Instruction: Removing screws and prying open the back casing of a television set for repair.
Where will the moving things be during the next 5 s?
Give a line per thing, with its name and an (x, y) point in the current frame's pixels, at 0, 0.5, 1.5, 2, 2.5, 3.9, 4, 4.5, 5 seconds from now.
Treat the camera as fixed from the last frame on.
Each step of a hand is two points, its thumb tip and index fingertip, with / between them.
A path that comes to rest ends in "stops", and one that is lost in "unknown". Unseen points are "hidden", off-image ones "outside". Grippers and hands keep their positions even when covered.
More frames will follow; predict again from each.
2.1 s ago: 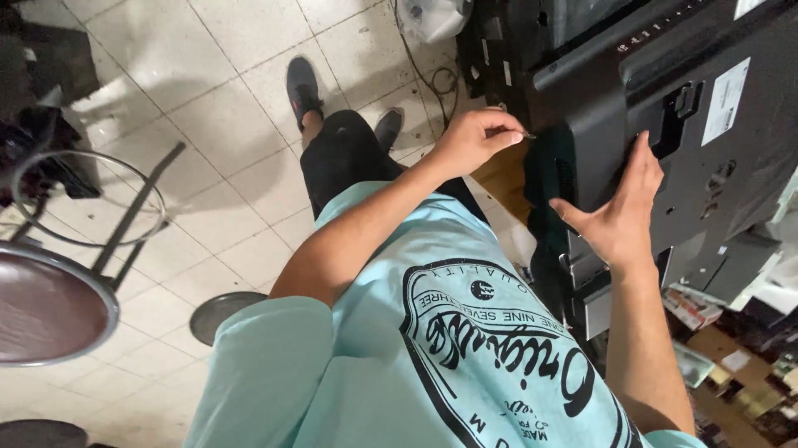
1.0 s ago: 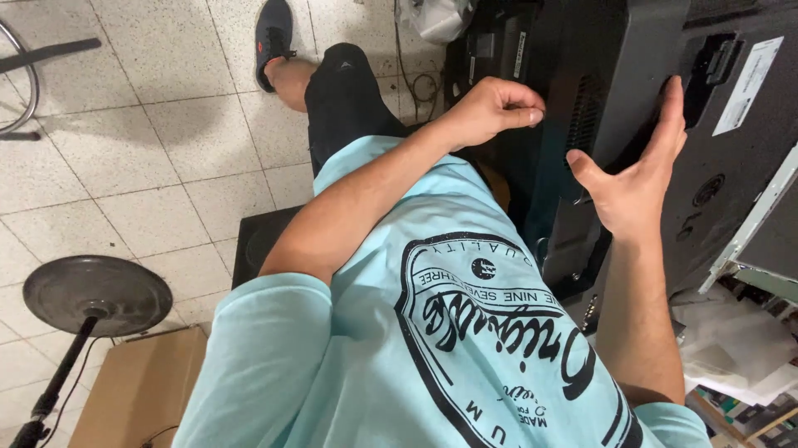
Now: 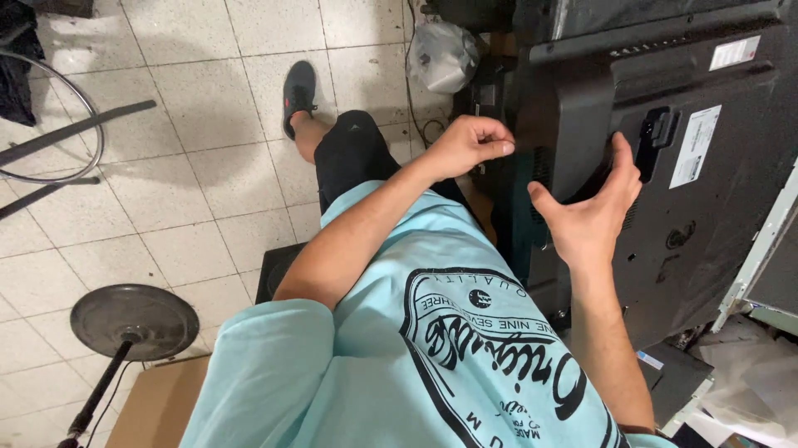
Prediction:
black LG television: (661, 234) (691, 198) (724, 157) (729, 154) (732, 144) (725, 123) (723, 125) (727, 124) (726, 118)
thin metal pry tool: (515, 146) (515, 118) (522, 97) (525, 86) (545, 73) (543, 56) (544, 67) (552, 63) (547, 56)
left hand: (513, 147)/(515, 147) (514, 116)/(511, 116) (510, 101)/(506, 115) (524, 84)/(525, 88) (541, 74)/(547, 73) (536, 60)/(537, 63) (541, 69)/(542, 70) (551, 63)/(551, 66) (539, 60)/(543, 58)
right hand: (533, 185)/(623, 134) (537, 187)/(631, 125) (545, 141)/(651, 83) (554, 143)/(657, 85) (567, 135)/(672, 74) (576, 131)/(660, 71) (576, 131)/(662, 71) (578, 126)/(666, 66) (578, 119)/(662, 63)

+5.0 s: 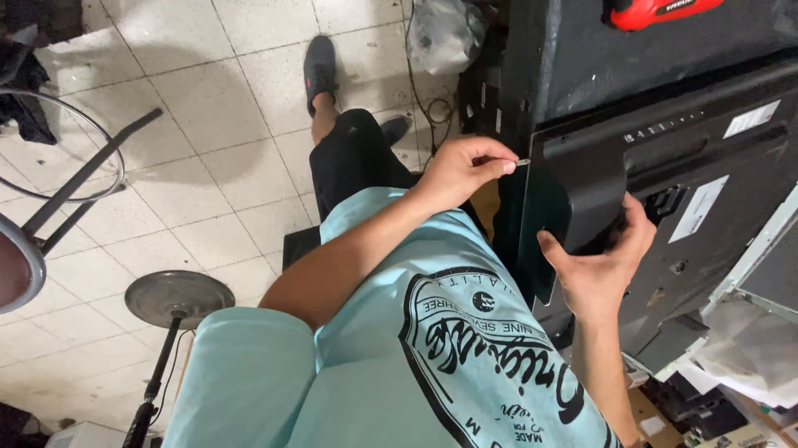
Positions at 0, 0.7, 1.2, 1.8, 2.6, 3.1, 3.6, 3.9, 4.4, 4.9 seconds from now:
black LG television: (665, 264) (666, 262) (671, 256) (656, 273) (653, 278) (654, 283) (656, 287) (663, 287) (678, 281) (687, 273)
thin metal pry tool: (521, 162) (529, 159) (528, 207) (532, 216) hidden hidden hidden hidden hidden (597, 75)
left hand: (513, 166)/(519, 160) (524, 163)/(522, 165) (521, 205)/(526, 204) (530, 219)/(528, 224) (527, 229)/(507, 232) (532, 234)/(516, 236) (536, 144)/(564, 133) (547, 139)/(570, 133) (611, 127)/(566, 130) (719, 82)/(666, 83)
right hand: (544, 234)/(620, 194) (546, 230)/(625, 193) (559, 232)/(637, 196) (560, 233)/(635, 197) (559, 232)/(632, 197) (560, 237)/(635, 202) (549, 248)/(628, 212) (557, 245)/(633, 210) (524, 238)/(608, 197) (533, 232)/(605, 199)

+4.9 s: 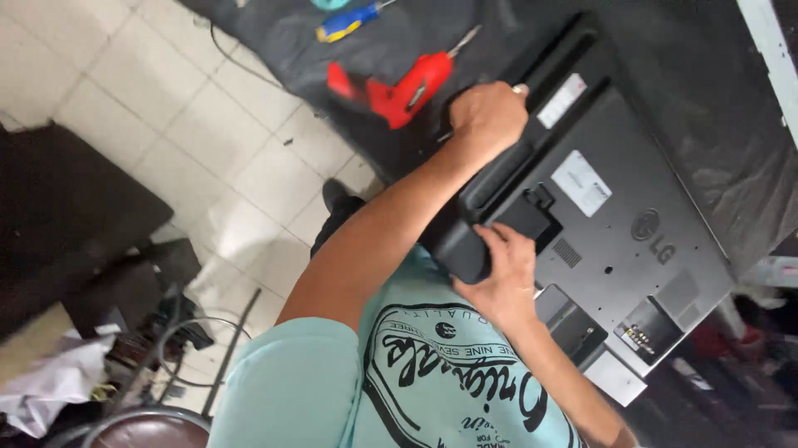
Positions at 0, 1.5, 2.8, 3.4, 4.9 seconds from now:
black LG television: (605, 239) (601, 219) (550, 181) (567, 169) (581, 170)
thin metal pry tool: (445, 137) (517, 85) hidden (501, 127) hidden
left hand: (525, 90)/(504, 106) (537, 79)/(500, 99) (527, 53)/(508, 98) (491, 128)/(496, 129) (604, 82)/(597, 87)
right hand: (454, 272)/(477, 226) (570, 23)/(608, 32) (370, 197)/(404, 173) (392, 201)/(427, 181) (390, 195)/(411, 168)

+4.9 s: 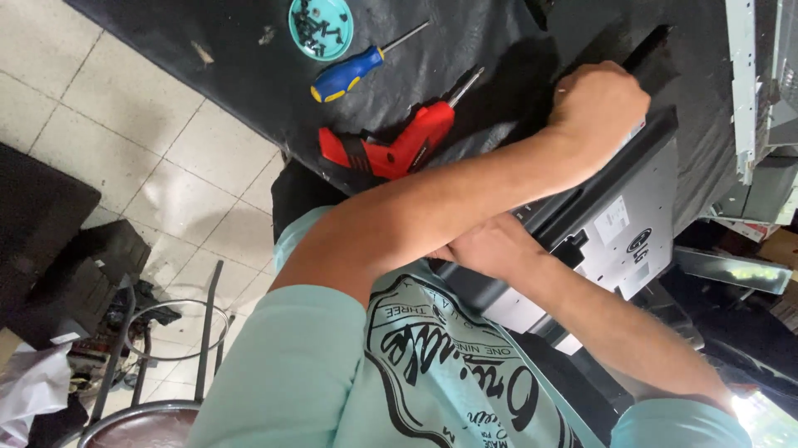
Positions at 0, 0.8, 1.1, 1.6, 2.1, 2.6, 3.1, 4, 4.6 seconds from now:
black LG television: (608, 249) (609, 251) (610, 251) (609, 249) (605, 245) (612, 245) (604, 248) (622, 258) (627, 255)
thin metal pry tool: hidden (555, 125) (566, 118) (576, 108) (562, 99) hidden hidden hidden (592, 111)
left hand: (613, 110)/(607, 117) (544, 129)/(550, 123) (559, 122)/(565, 117) (569, 110)/(571, 117) (555, 98)/(563, 105) (548, 105)/(556, 105) (552, 102)/(557, 100) (567, 85)/(582, 94) (583, 112)/(564, 137)
right hand: (416, 257)/(430, 218) (414, 249)/(450, 231) (416, 252)/(456, 239) (415, 252)/(453, 240) (420, 261)/(429, 242) (443, 282)/(469, 239) (465, 301)/(522, 254) (485, 330)/(543, 280) (503, 336)/(554, 282)

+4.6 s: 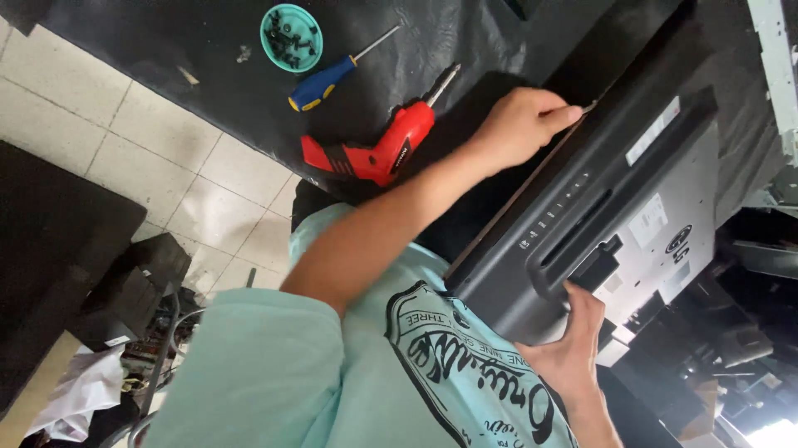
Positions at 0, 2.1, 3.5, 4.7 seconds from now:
black LG television: (642, 255) (644, 258) (652, 249) (632, 230)
thin metal pry tool: (587, 108) hidden (483, 231) hidden
left hand: (578, 110)/(561, 136) outside/(267, 12) (444, 240)/(456, 240) (437, 175)/(439, 181)
right hand: (513, 341)/(565, 284) (511, 343)/(561, 283) (523, 328)/(582, 279) (489, 283)/(535, 228)

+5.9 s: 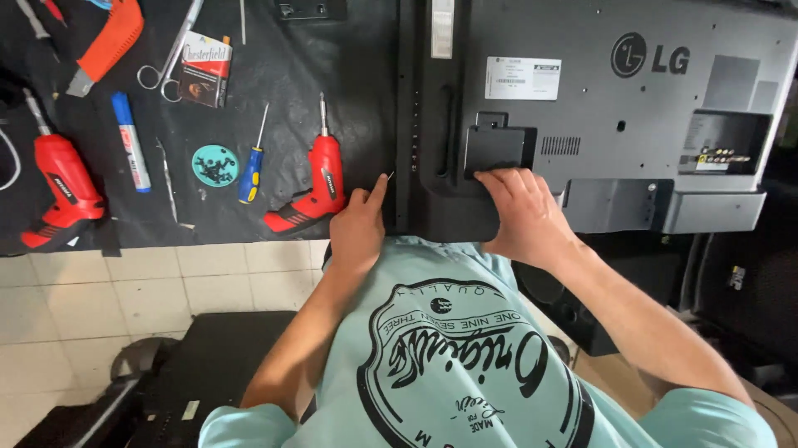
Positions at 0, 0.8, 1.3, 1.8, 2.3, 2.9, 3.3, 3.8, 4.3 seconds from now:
black LG television: (598, 106) (603, 133) (603, 116) (599, 116) (603, 118) (595, 121) (578, 131) stops
thin metal pry tool: (389, 175) (386, 177) (389, 181) (392, 185) (395, 189) (399, 175) (402, 118) (401, 93) (401, 63)
left hand: (373, 208)/(382, 177) (384, 187)/(375, 191) (375, 191)/(372, 194) (379, 188)/(373, 195) (391, 199)/(391, 200) (396, 182)/(399, 186) (400, 126)/(401, 129) (397, 100)/(405, 101) (389, 77)/(396, 90)
right hand: (492, 241)/(479, 173) (392, 227)/(388, 218) (389, 234)/(391, 225) (408, 241)/(398, 224) (456, 257)/(472, 175) (493, 255)/(486, 190) (487, 259)/(495, 196) (484, 254)/(492, 190) (478, 262)/(480, 200)

